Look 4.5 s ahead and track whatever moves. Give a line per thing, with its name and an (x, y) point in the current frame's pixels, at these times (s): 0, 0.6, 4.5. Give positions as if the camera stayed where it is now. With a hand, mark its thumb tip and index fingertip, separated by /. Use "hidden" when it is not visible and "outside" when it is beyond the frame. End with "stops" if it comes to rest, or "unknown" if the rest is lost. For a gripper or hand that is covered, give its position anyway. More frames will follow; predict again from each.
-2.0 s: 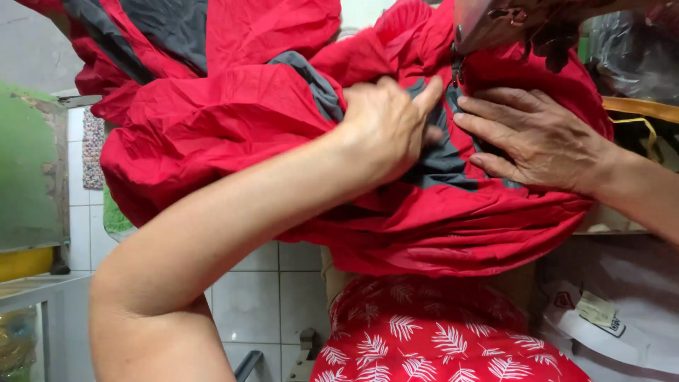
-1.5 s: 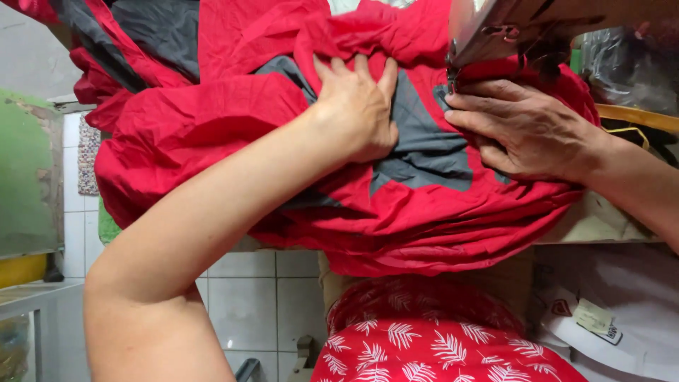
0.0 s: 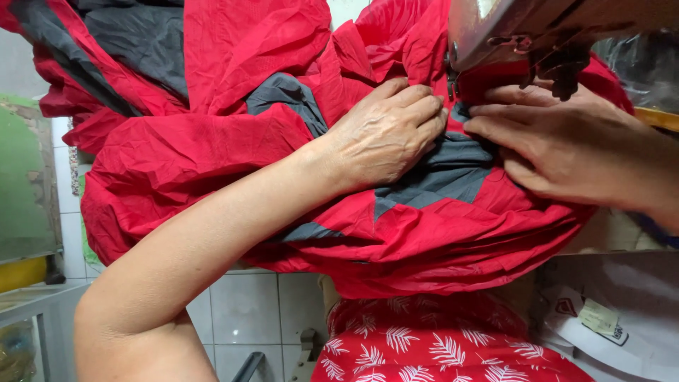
left hand: (439, 129)/(437, 121) (440, 132)/(446, 107) (443, 134)/(434, 83)
right hand: (505, 156)/(469, 126) (497, 133)/(462, 106) (594, 184)/(555, 156)

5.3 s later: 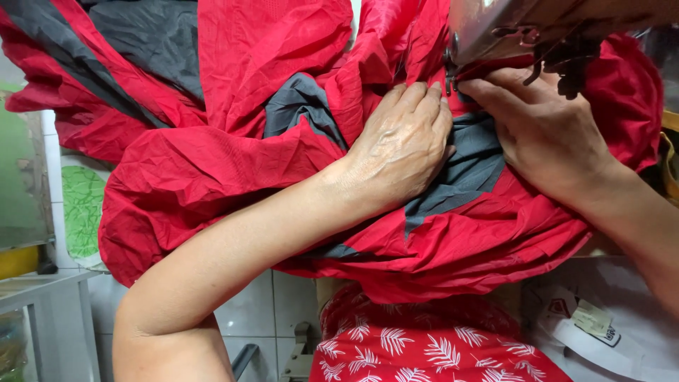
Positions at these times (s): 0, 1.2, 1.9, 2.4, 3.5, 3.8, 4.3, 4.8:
right hand: (500, 112)/(470, 89) (502, 101)/(465, 83) (492, 110)/(463, 79) (495, 107)/(462, 76) (502, 113)/(463, 83) stops

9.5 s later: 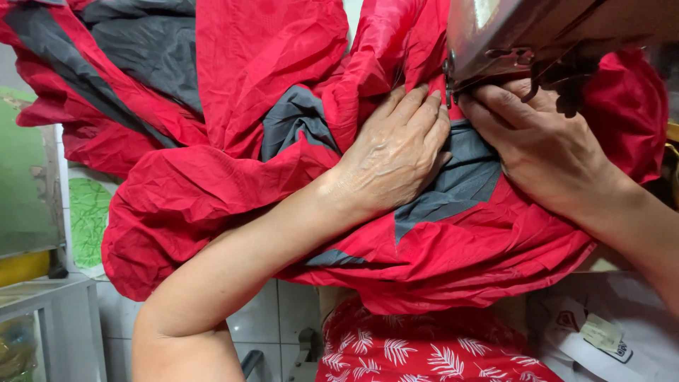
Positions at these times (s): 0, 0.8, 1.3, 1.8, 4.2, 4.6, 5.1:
red and gray jacket: (338, 142) (338, 141) (338, 140) (336, 142) (330, 153) (323, 119) (358, 105)
left hand: (450, 151)/(448, 109) (452, 151)/(446, 107) (450, 148)/(448, 101) (450, 147)/(450, 104) (451, 175)/(428, 126) (384, 153)/(397, 77) (387, 95)/(438, 67)
right hand: (499, 125)/(461, 97) (499, 127)/(462, 92) (530, 111)/(485, 97) (534, 114)/(490, 99) (665, 97)/(626, 73) (503, 127)/(484, 103) (501, 179)/(498, 147)

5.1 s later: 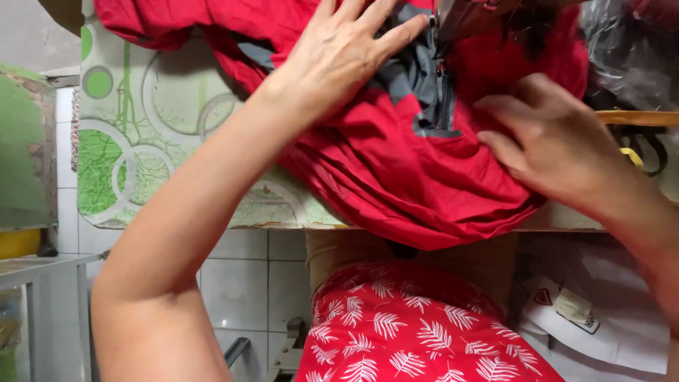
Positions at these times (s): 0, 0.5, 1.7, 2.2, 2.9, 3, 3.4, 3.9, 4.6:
red and gray jacket: (355, 58) (344, 93) (330, 96) (330, 99) (340, 89) (340, 88) (340, 88) (337, 82) (334, 82)
left hand: (382, 50)/(429, 24) (374, 203)/(380, 166) (413, 135)/(418, 122) (419, 155)/(396, 83) (398, 165)/(392, 175) (378, 220)/(377, 227) (328, 281)/(315, 285) (434, 120)/(433, 66) (425, 97)/(431, 55)
right hand: (481, 134)/(480, 104) (514, 139)/(518, 101) (433, 139)/(434, 118) (451, 140)/(437, 121) (450, 134)/(452, 87) (451, 131)/(450, 88) (451, 130)/(441, 106) (454, 79)/(444, 59) (455, 69)/(435, 50)

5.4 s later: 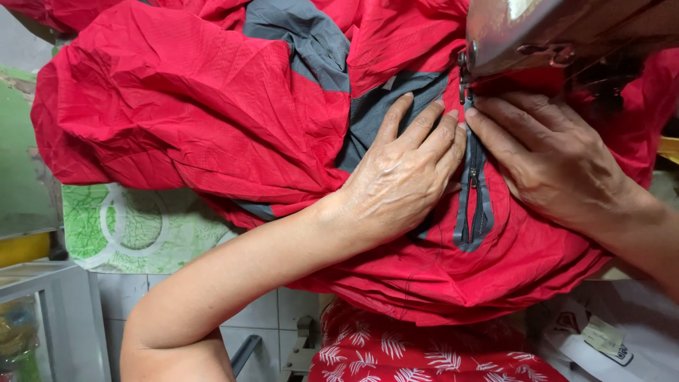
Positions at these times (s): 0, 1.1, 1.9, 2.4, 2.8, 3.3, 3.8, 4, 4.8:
left hand: (457, 174)/(464, 125) (454, 160)/(461, 120) (455, 184)/(466, 152) (456, 183)/(467, 156) (454, 183)/(465, 155) (453, 180)/(465, 154) (452, 176)/(468, 150) (451, 177)/(468, 148) (441, 271)/(452, 240)
right hand: (491, 133)/(470, 111) (485, 138)/(468, 109) (481, 166)/(471, 147) (480, 163)/(467, 137) (480, 161)/(469, 134) (483, 158)/(472, 134) (486, 158)/(473, 129) (489, 155)/(477, 127) (523, 234)/(474, 222)

